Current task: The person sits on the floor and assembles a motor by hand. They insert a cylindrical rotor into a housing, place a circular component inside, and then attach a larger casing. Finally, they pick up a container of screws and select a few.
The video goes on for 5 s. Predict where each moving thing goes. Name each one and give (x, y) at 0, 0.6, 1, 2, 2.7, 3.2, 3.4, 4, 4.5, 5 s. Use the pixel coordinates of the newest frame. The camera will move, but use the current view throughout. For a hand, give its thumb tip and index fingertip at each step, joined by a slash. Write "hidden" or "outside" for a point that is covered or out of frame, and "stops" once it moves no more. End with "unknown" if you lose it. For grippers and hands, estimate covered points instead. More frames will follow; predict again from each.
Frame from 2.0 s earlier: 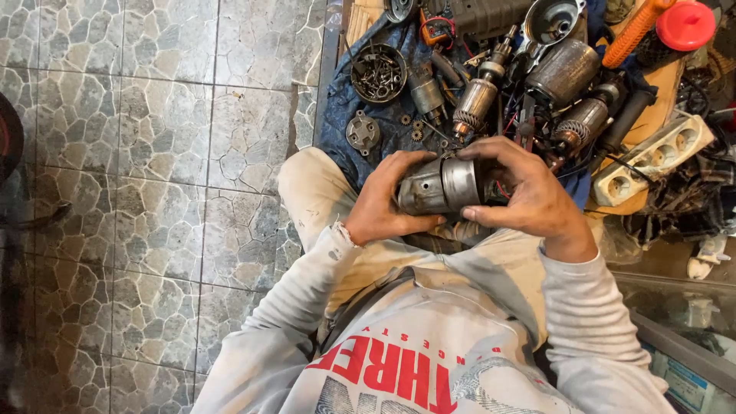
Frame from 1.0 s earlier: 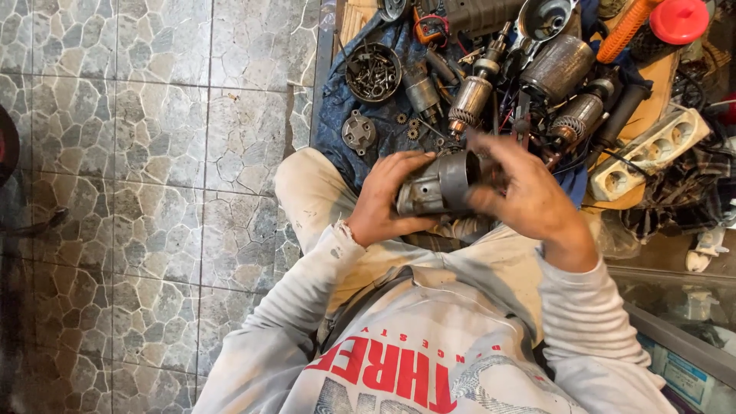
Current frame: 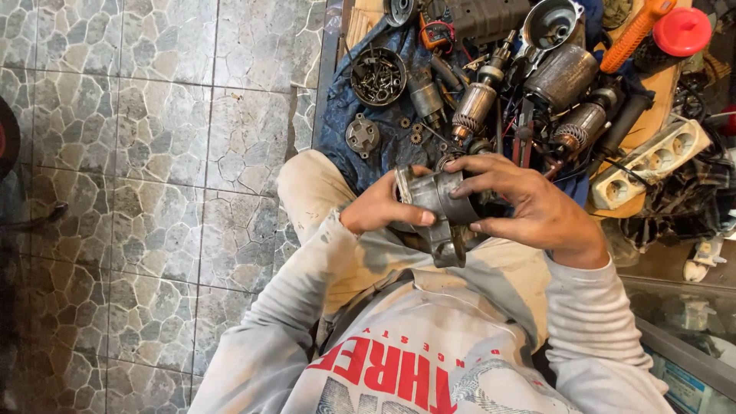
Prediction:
cast metal starter motor housing: (423, 207) (422, 208) (415, 207) (426, 191) (423, 194) (416, 206) (413, 195) (421, 207) stops
dark cylindrical gear drum with pinion shaft: (460, 197) (471, 193) (470, 189) (467, 182) (464, 177) (449, 195) (448, 181) (458, 201) (450, 198) (451, 190)
left hand: (431, 225)/(438, 185) (417, 210)/(431, 176) (407, 195)/(427, 185) (445, 214)/(442, 149) (445, 224)/(436, 156) (428, 233)/(435, 186) (432, 223)/(434, 177) (430, 227)/(440, 180) (414, 213)/(426, 175) (432, 221)/(434, 182)
right hand: (472, 224)/(455, 194) (489, 229)/(475, 183) (484, 227)/(474, 177) (467, 211)/(475, 153) (455, 201)/(465, 148) (460, 225)/(439, 184) (446, 211)/(449, 155) (464, 235)/(453, 174) (476, 220)/(438, 183) (448, 222)/(440, 158)

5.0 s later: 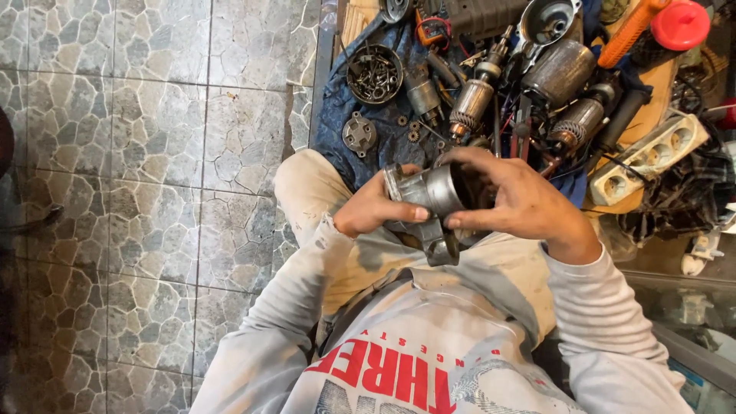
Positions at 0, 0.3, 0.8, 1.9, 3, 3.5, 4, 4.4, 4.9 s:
dark cylindrical gear drum with pinion shaft: (450, 190) (456, 184) (461, 179) (452, 195) (450, 190) (452, 196) (459, 182) (461, 178) (520, 130)
left hand: (431, 221)/(433, 181) (436, 227)/(434, 174) (437, 218)/(439, 175) (424, 208)/(432, 176) (422, 209)/(427, 172) (415, 206)/(423, 178) (440, 222)/(437, 175) (440, 218)/(438, 172) (418, 207)/(434, 171)
right hand: (447, 222)/(438, 158) (442, 218)/(449, 156) (458, 204)/(460, 150) (461, 230)/(442, 181) (450, 222)/(443, 162) (459, 228)/(442, 173) (458, 205)/(455, 157) (462, 206)/(459, 151) (555, 113)/(511, 100)

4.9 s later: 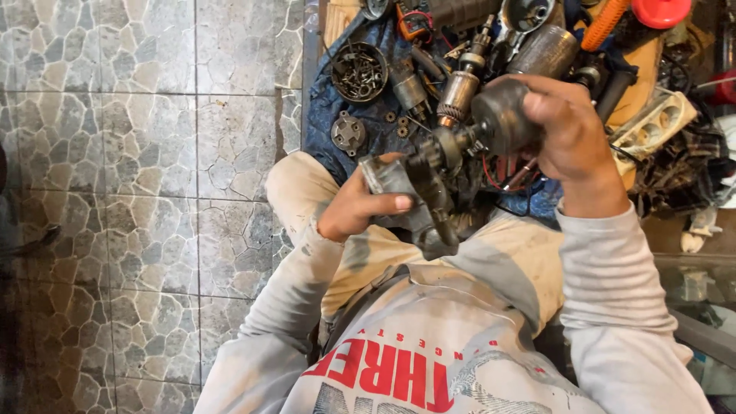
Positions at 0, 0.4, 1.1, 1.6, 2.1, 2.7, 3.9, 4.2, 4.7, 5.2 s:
cast metal starter motor housing: (405, 198) (401, 196) (403, 197) (397, 191) (405, 187) (408, 186) (404, 189) (398, 184) (378, 169) (388, 172)
dark cylindrical gear drum with pinion shaft: (499, 120) (491, 128) (505, 148) (499, 144) (464, 163) (462, 167) (448, 173) (438, 170) (408, 151) (387, 160)
left hand: (403, 205)/(418, 167) (405, 207)/(396, 155) (398, 225)/(411, 156) (424, 224)/(405, 148) (435, 218)/(413, 145) (437, 213)/(417, 142) (434, 221)/(418, 148) (430, 215)/(417, 150) (409, 190)/(393, 134) (391, 186)/(375, 140)
right hand: (531, 100)/(489, 90) (533, 90)/(490, 113) (543, 114)/(473, 117) (527, 142)/(486, 101) (464, 184)/(463, 124) (463, 184)/(458, 130) (437, 204)/(439, 137) (428, 192)/(433, 139) (392, 167)/(404, 122) (374, 180)/(370, 138)

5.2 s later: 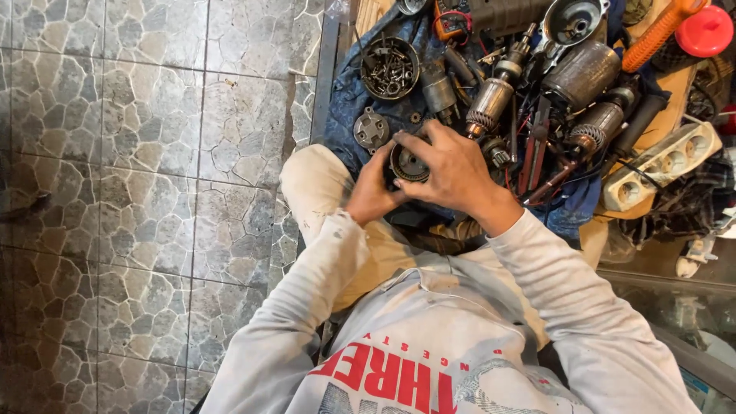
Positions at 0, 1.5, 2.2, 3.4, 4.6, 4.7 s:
small planet gear: hidden (419, 158) (404, 160) hidden hidden hidden
right hand: (398, 180)/(399, 137) (421, 170)/(422, 149) (408, 163)/(410, 152) (406, 161)/(416, 158) (408, 154)/(404, 150) (409, 153)/(407, 151)

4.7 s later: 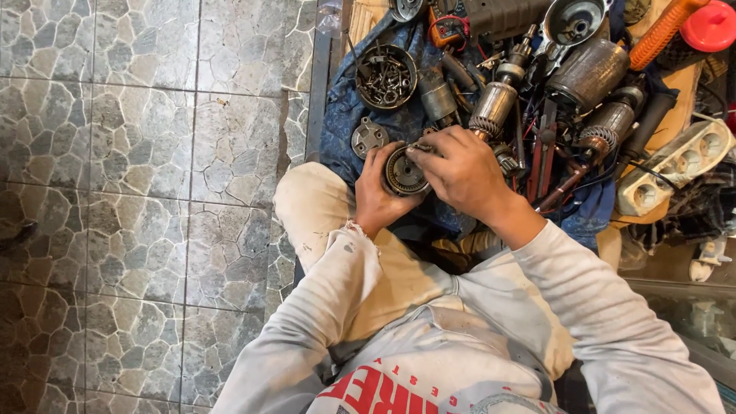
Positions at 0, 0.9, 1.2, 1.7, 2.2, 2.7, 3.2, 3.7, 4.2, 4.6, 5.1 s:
cast metal starter motor housing: (412, 168) (417, 165) (419, 167) (432, 164) (432, 169) (429, 163) (424, 158) (421, 160) (421, 161) (427, 172) (431, 176)
dark cylindrical gear drum with pinion shaft: (406, 170) (409, 171) (410, 171) (405, 174) (408, 179) (409, 171) (411, 171) (411, 170) (411, 170) (410, 175) (407, 190)
small planet gear: hidden hidden hidden hidden hidden (447, 126) (424, 174) (422, 174) (423, 167) hidden hidden
right hand: (416, 158)/(414, 156) (419, 156)/(417, 138) (421, 153)/(419, 141) (440, 122)/(439, 108) (425, 120)/(434, 126) (443, 140)/(445, 118) (426, 185)/(431, 170) (426, 186)/(433, 171) (429, 177)/(432, 170) (432, 148)/(433, 139) (422, 137)/(416, 125)

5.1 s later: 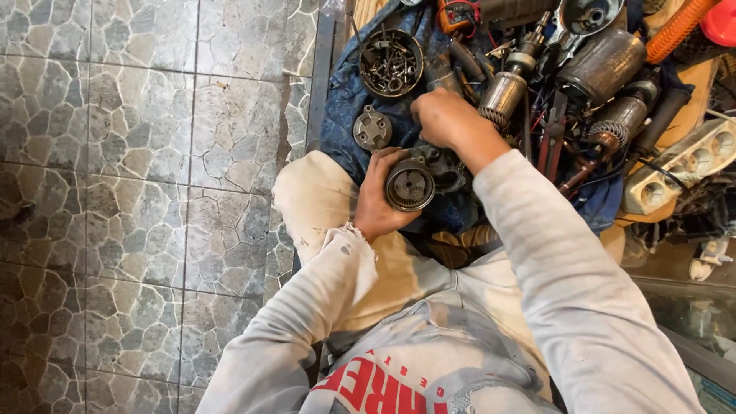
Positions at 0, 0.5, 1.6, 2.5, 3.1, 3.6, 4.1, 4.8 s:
cast metal starter motor housing: (435, 173) (437, 173) (419, 153) (417, 154) (416, 153) (413, 156) (413, 156) (441, 163)
dark cylindrical gear drum with pinion shaft: (409, 186) (413, 182) (409, 165) (406, 166) (405, 167) (405, 167) (401, 167) (412, 172)
left hand: (420, 201)/(406, 153) (420, 200)/(407, 149) (426, 183)/(407, 136) (426, 184)/(406, 138) (427, 184)/(404, 137) (426, 183)/(404, 140) (425, 182)/(398, 138) (428, 194)/(408, 145)
right hand: (425, 131)/(420, 119) (414, 131)/(415, 128) (408, 176)/(407, 169) (405, 174)/(404, 170) (411, 177)/(408, 175) (407, 173)/(411, 173) (400, 169)/(402, 171) (497, 112)/(483, 97)

